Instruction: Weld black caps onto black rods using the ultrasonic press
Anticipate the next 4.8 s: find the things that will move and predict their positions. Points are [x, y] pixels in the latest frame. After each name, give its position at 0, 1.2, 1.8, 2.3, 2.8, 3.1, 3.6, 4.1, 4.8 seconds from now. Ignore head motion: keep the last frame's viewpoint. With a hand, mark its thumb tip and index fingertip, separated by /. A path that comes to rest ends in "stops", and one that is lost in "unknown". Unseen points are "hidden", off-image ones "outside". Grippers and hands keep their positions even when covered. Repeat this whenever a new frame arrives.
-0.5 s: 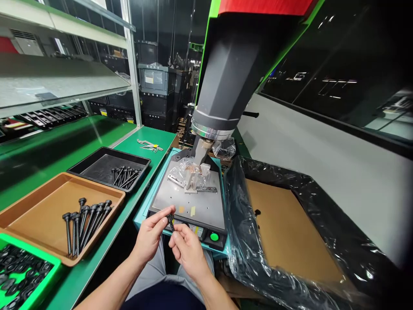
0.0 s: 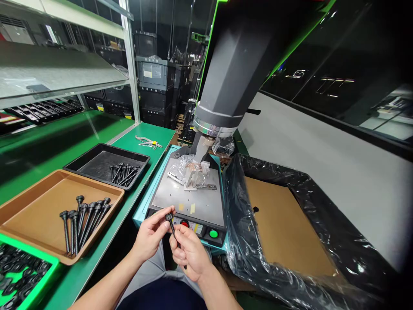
clear plastic film: [193, 171] [189, 166] [188, 157] [188, 156] [189, 159] [187, 167] [187, 169] [191, 173] [194, 181]
black rod with round head: [173, 228] [203, 196] [199, 176] [194, 173] stops
small black cap: [169, 217] [207, 183] [200, 167] [196, 165] stops
left hand: [168, 222]/[172, 209] [184, 169]/[186, 173] [187, 156]/[188, 155] [185, 156]/[185, 156] [179, 162]/[178, 162] [164, 169]/[160, 172] [152, 177]/[151, 172] [161, 169]/[163, 166] [171, 170]/[170, 166]
right hand: [175, 229]/[171, 230] [208, 184]/[206, 180] [199, 171]/[198, 166] [196, 166]/[196, 162] [211, 158]/[210, 162] [214, 173]/[216, 174] [223, 183]/[215, 186] [223, 175]/[220, 174] [228, 198]/[227, 198]

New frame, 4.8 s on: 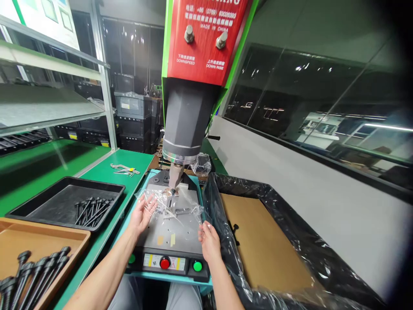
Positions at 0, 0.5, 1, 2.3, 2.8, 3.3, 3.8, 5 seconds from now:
left hand: [146, 200]/[146, 195] [147, 212]/[148, 207] [135, 257]/[134, 264] [135, 263]/[132, 271] [135, 258]/[132, 269] [136, 267]/[129, 278] [149, 242]/[147, 249] [158, 204]/[155, 205]
right hand: [204, 222]/[204, 222] [204, 242]/[206, 239] unknown

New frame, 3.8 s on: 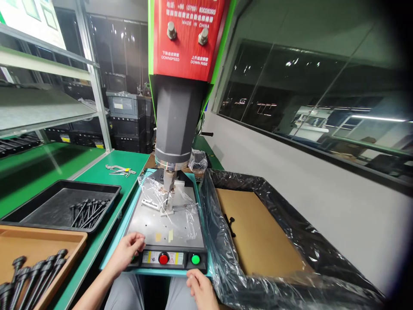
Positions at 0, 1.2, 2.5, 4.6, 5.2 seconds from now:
black rod with round head: [167, 199] [167, 199] [165, 230] hidden hidden
small black cap: [169, 189] [169, 189] [163, 226] hidden hidden
left hand: [147, 239]/[145, 246] [154, 202]/[151, 202] [150, 215]/[148, 213] unknown
right hand: [189, 273]/[185, 277] [166, 217]/[164, 205] [161, 229]/[163, 223] unknown

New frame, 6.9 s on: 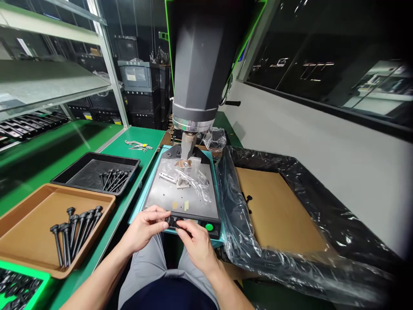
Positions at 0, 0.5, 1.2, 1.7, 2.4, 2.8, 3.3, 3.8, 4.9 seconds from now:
clear plastic film: [193, 179] [193, 179] [189, 177] [200, 171] [198, 169] [195, 179] stops
black rod with round head: [177, 225] [181, 222] [180, 195] [184, 176] stops
small black cap: [170, 220] [179, 218] [186, 181] hidden hidden [185, 163] [185, 163] [185, 163] hidden
left hand: [169, 224]/[172, 216] [178, 218]/[181, 216] [174, 176]/[173, 176] [175, 168]/[174, 168] [175, 165]/[173, 165] [180, 176]/[175, 177] [178, 177]/[172, 178] [177, 188]/[174, 186] [156, 218]/[149, 226]
right hand: [179, 229]/[174, 226] [178, 225]/[177, 214] [184, 182]/[185, 179] [185, 166]/[187, 163] [184, 163]/[186, 159] [192, 182]/[193, 174] [191, 202]/[190, 191] [204, 227]/[200, 219] [206, 230]/[205, 238]

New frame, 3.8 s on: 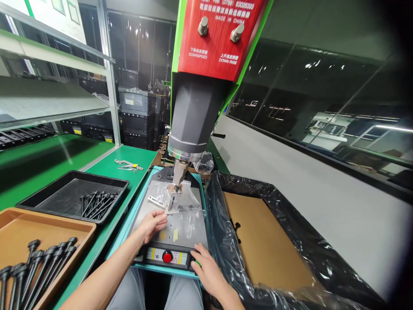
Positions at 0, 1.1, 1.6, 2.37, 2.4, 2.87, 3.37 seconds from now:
clear plastic film: [183, 207] [183, 207] [183, 207] [184, 211] [184, 211] [189, 198] [190, 203]
black rod with round head: [174, 199] [174, 199] [174, 199] [174, 199] [174, 199] [175, 202] [172, 214]
small black cap: [176, 189] hidden hidden hidden hidden hidden [176, 202]
left hand: [168, 215]/[164, 213] [141, 252]/[132, 262] [155, 245]/[149, 254] [171, 198]/[168, 201] [171, 199]/[168, 201] [167, 194]/[166, 196] [168, 192]/[166, 193]
right hand: [194, 262]/[189, 252] [196, 266]/[194, 276] [178, 273]/[178, 279] [172, 216]/[175, 203] [175, 214]/[179, 202] [175, 190]/[175, 185] [172, 204]/[174, 202]

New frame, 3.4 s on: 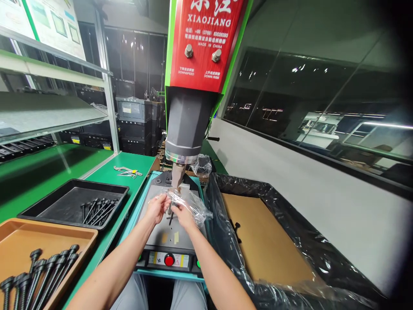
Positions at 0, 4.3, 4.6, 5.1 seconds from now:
clear plastic film: [190, 205] [182, 209] stops
black rod with round head: [172, 216] [235, 215] stops
small black cap: [176, 204] [241, 216] stops
black rod with round head: hidden [230, 238] [177, 261] [169, 271]
small black cap: hidden hidden [155, 246] [161, 253]
right hand: [172, 206]/[174, 205] [227, 249]/[222, 235] [177, 262]/[179, 274] [161, 255]/[162, 275]

